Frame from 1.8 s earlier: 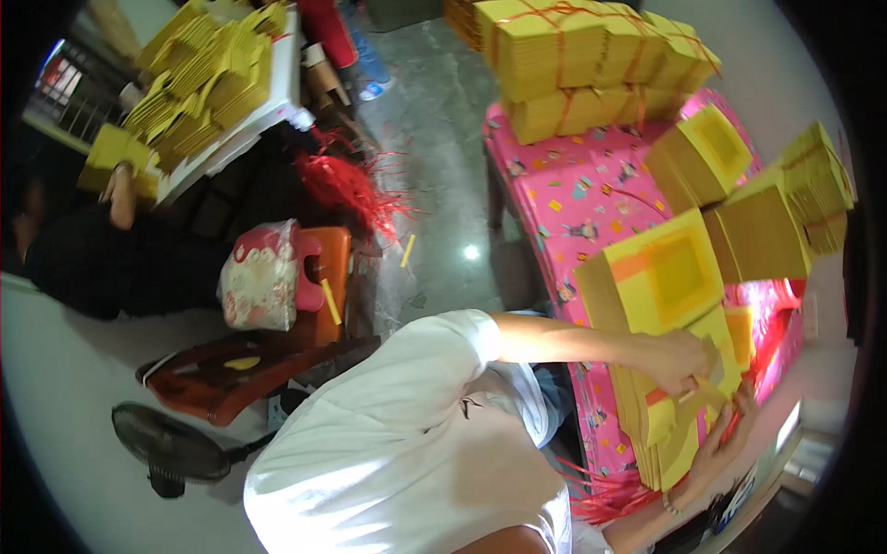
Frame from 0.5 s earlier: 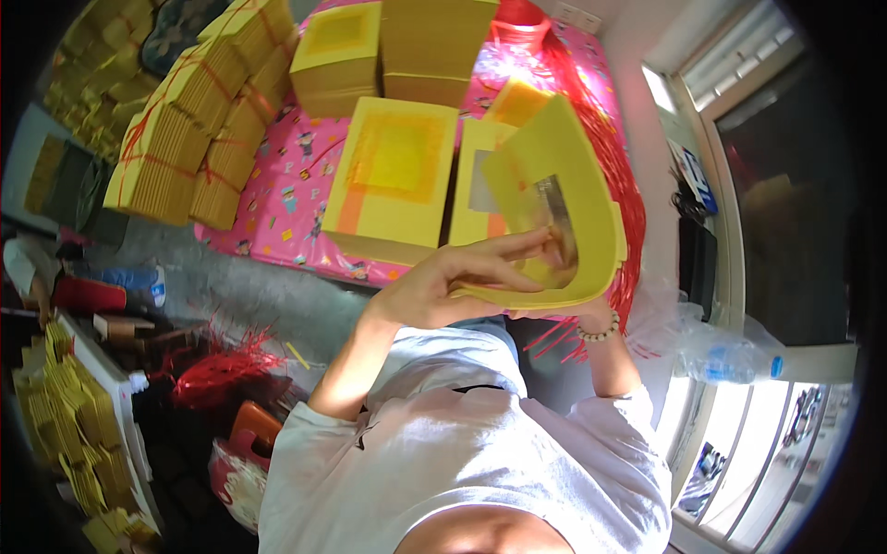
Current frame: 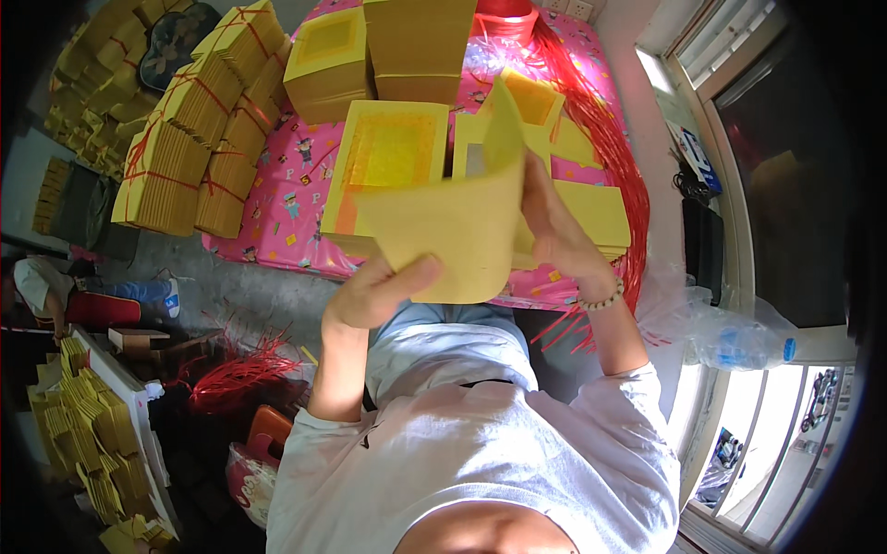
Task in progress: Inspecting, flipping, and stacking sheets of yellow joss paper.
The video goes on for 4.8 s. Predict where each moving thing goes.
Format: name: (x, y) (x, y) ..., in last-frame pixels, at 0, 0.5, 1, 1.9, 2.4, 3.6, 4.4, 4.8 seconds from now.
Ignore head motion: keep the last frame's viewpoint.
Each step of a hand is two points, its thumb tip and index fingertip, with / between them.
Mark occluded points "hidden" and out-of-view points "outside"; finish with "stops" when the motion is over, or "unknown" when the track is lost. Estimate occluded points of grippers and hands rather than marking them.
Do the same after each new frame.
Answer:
thin bunch of yellow joss paper with silver foil: (478, 222) (461, 215) (454, 216) (407, 182) (392, 161) (423, 139) (418, 152) (443, 175)
left hand: (431, 275)/(454, 233) (365, 240)/(390, 206) (378, 235)/(407, 206) (373, 196)/(369, 158) (380, 179)/(353, 156) (410, 128)/(406, 117) (401, 164)/(382, 128) (426, 179)/(416, 142)
right hand: (516, 255)/(511, 137) (579, 201)/(537, 191) (540, 200)/(501, 186) (428, 176)/(422, 175) (410, 193)/(412, 138) (432, 126)/(427, 122) (431, 159)/(429, 137) (467, 151)/(457, 147)

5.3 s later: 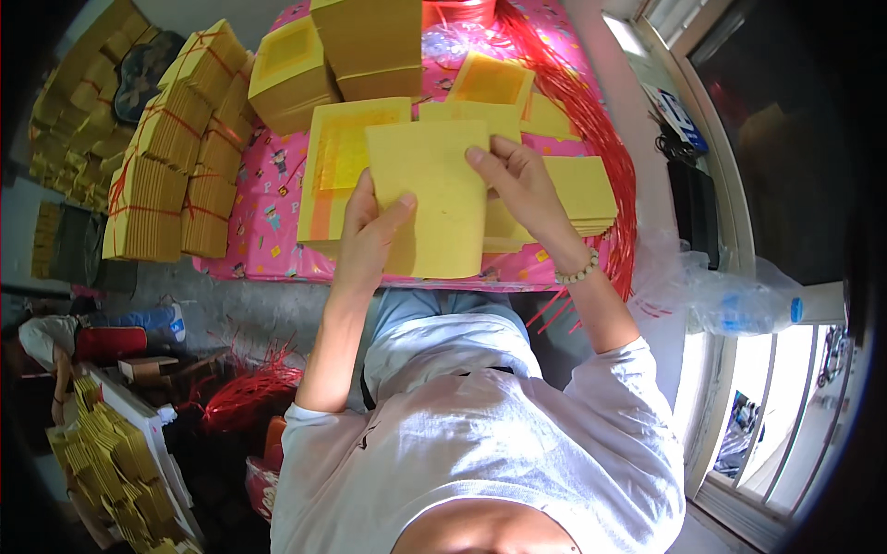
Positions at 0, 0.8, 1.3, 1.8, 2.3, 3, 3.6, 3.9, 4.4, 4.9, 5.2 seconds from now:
thin bunch of yellow joss paper with silver foil: (430, 194) (433, 207) (413, 198) (424, 179) (507, 225) (598, 180) (579, 200) (579, 200) (575, 202) (573, 187) (573, 187)
left hand: (414, 195)/(410, 159) (445, 195)/(436, 157) (439, 182)/(426, 145) (422, 185)/(407, 155) (462, 214)/(461, 175) (566, 160)/(557, 132) (547, 185)/(547, 159) (544, 187)/(545, 159) (541, 190)/(546, 159) (523, 177)/(530, 158) (472, 243)/(480, 212)
right hand: (473, 151)/(462, 156) (501, 203)/(491, 204) (506, 199)/(497, 200) (495, 217)/(490, 223) (540, 196)/(539, 203) (623, 192)/(619, 194) (602, 208)/(600, 214) (600, 208)/(602, 214) (600, 211)/(612, 205) (588, 207)/(596, 187) (528, 250)/(527, 218)

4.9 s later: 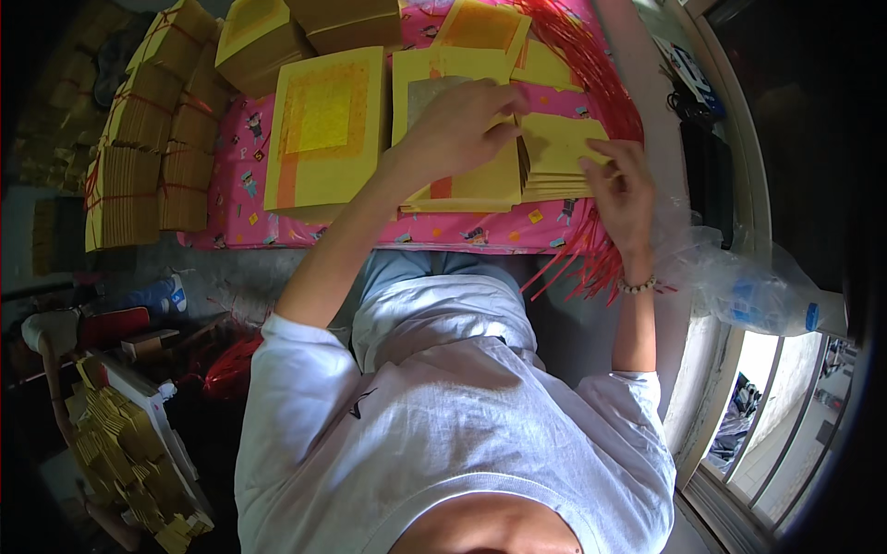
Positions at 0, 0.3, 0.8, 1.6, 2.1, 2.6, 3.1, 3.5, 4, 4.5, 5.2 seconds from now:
thin bunch of yellow joss paper with silver foil: (441, 100) (441, 100) (441, 100) (442, 120) (443, 119) (439, 119) (439, 119) (438, 119) (437, 118) (440, 118) (433, 109)
left hand: (511, 129)/(519, 108) (452, 204)/(460, 168) (440, 201)/(455, 178) (438, 199)/(449, 171) (439, 198)/(448, 169) (441, 193)/(448, 168) (441, 195)/(446, 167) (441, 196)/(447, 167) (442, 196)/(448, 168) (438, 196)/(448, 169) (465, 201)/(464, 149)
right hand: (588, 166)/(597, 144) (517, 211)/(515, 176) (522, 193)/(522, 181) (516, 166)/(522, 164) (515, 165)/(523, 162) (518, 192)/(525, 174) (522, 193)/(526, 172) (522, 194)/(528, 172) (522, 189)/(526, 173) (520, 181)/(524, 168) (502, 176)/(501, 163)

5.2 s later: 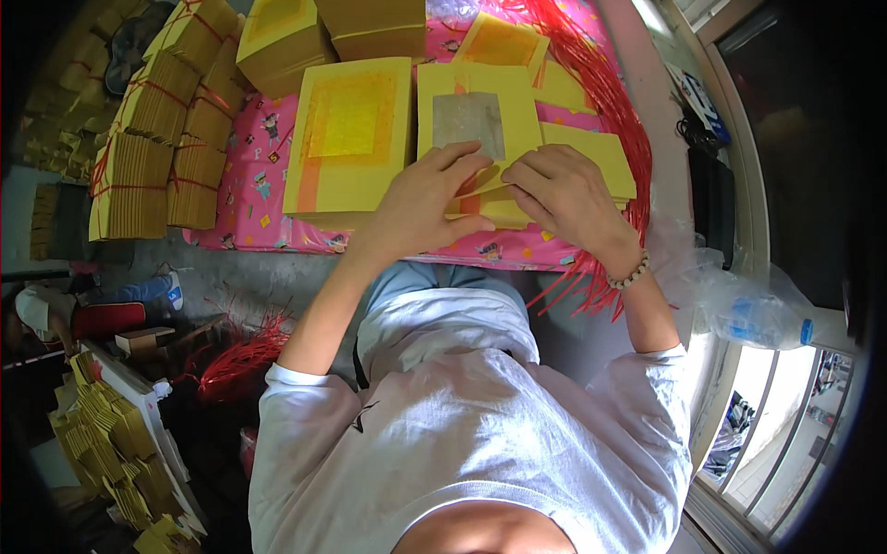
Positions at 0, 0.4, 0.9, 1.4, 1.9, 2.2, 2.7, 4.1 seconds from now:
thin bunch of yellow joss paper with silver foil: (470, 126) (475, 106) (528, 117) (489, 137) (374, 118) (355, 125) (360, 105) (420, 100)
left hand: (486, 215)/(487, 165) (480, 164)/(494, 132) (492, 185)/(514, 148) (452, 186)/(476, 161) (368, 151)/(314, 119) (351, 155)/(326, 128) (355, 118)/(337, 88) (391, 103)/(387, 78)
right hand: (522, 193)/(522, 181) (530, 155)/(533, 120) (508, 188)/(519, 105) (482, 203)/(489, 118) (379, 152)/(382, 99) (357, 161)/(354, 108) (374, 117)/(379, 81) (441, 89)/(434, 77)

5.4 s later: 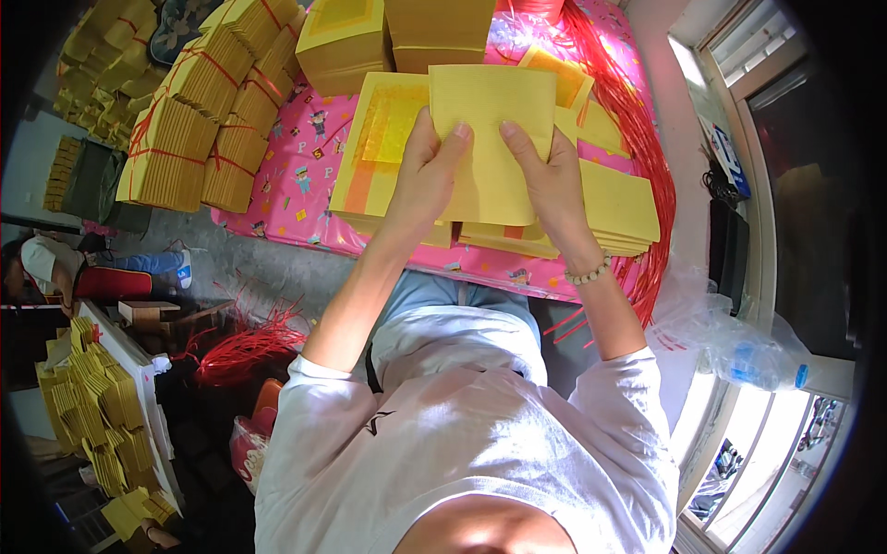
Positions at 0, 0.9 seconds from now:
thin bunch of yellow joss paper with silver foil: (489, 141) (526, 174)
left hand: (466, 125)/(470, 109) (507, 144)/(513, 126)
right hand: (506, 127)/(498, 118) (579, 122)/(564, 132)

